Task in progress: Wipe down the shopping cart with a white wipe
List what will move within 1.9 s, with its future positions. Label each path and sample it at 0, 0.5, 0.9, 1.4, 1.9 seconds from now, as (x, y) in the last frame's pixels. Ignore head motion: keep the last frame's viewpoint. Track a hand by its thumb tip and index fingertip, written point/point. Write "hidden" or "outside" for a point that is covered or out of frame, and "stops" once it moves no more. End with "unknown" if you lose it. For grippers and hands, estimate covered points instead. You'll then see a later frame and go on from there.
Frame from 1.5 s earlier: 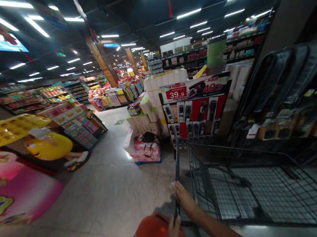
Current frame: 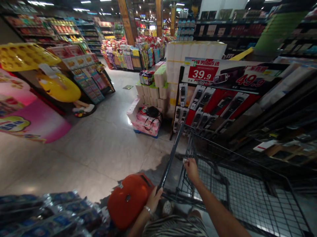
white wipe: (185, 161) (180, 177) (178, 175) hidden hidden
dark wire shopping cart: (230, 181) (233, 186) (232, 190) (237, 189) (247, 188)
left hand: (163, 187)/(163, 190) (163, 187)/(164, 188) (164, 188)/(164, 188) (165, 185)/(164, 184) (168, 183)/(166, 183)
right hand: (183, 161)/(184, 159) (180, 177)/(178, 174) (174, 174)/(175, 172) (174, 179)/(175, 176) (178, 175)/(179, 170)

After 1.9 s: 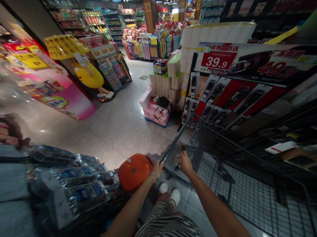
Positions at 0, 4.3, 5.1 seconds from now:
white wipe: hidden (194, 161) (201, 135)
dark wire shopping cart: (240, 181) (251, 183) (245, 181)
left hand: (165, 163)/(164, 162) (173, 167)/(172, 168) (176, 162)/(175, 158)
right hand: (175, 157)/(177, 154) (197, 160)/(194, 160) (197, 137)/(198, 135)

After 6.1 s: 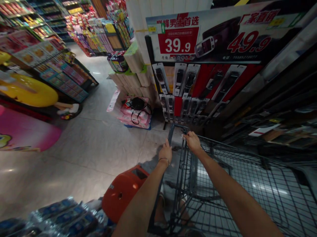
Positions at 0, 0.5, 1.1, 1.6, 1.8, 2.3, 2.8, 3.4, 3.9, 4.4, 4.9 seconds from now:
white wipe: (183, 136) (190, 152) (182, 157) (184, 148) (187, 136) (186, 142) (185, 124) (171, 123) (170, 137) (167, 144) (169, 141)
dark wire shopping cart: (235, 188) (233, 186) (230, 183) (227, 179) (226, 179) (228, 178) (225, 176) (224, 175) (229, 181) (232, 183) (232, 191)
left hand: (173, 148)/(169, 143) (172, 148)/(168, 142) (170, 147)/(167, 140) (171, 145)/(168, 139) (172, 145)/(169, 139) (172, 145)/(169, 138) (172, 145)/(169, 139) (172, 145)/(170, 138) (172, 154)/(171, 152) (165, 173)/(167, 179) (165, 176)/(166, 178)
right hand: (182, 139)/(183, 136) (180, 156)/(178, 156) (183, 150)/(187, 151) (184, 144)/(187, 145) (185, 135)/(187, 136) (176, 143)/(178, 144) (183, 121)/(185, 120) (165, 129)/(167, 129) (167, 144)/(165, 144) (163, 151)/(162, 150) (162, 150)/(162, 148)

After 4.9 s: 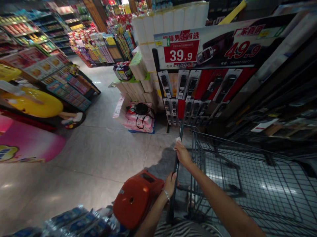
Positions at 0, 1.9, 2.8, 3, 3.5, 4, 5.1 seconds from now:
white wipe: (178, 140) (173, 178) (193, 183) (193, 176) (193, 168) (194, 188) (196, 183)
dark wire shopping cart: (243, 181) hidden (248, 191) (248, 190) (246, 187) (247, 186) (248, 182)
right hand: (173, 149)/(172, 147) (173, 186)/(168, 186) (193, 188)/(189, 182) (192, 178)/(192, 174) (190, 167)/(191, 166) (192, 187)/(193, 187) (194, 177)/(195, 176)

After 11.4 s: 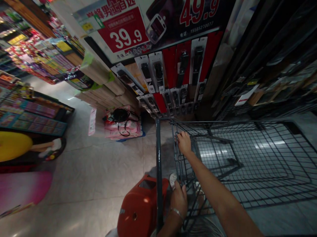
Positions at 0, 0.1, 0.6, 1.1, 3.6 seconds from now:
white wipe: (177, 136) (179, 140) (181, 149) (182, 166) (176, 165)
dark wire shopping cart: (233, 165) (233, 165) (235, 166) (243, 167) (239, 171)
left hand: (182, 186)/(179, 183) (182, 186)/(180, 183) (181, 185)/(180, 182) (186, 186)/(181, 183) (188, 201)/(186, 195)
right hand: (174, 138)/(175, 137) (175, 141)/(176, 140) (178, 154)/(178, 154) (177, 171)/(178, 169) (173, 167)/(175, 164)

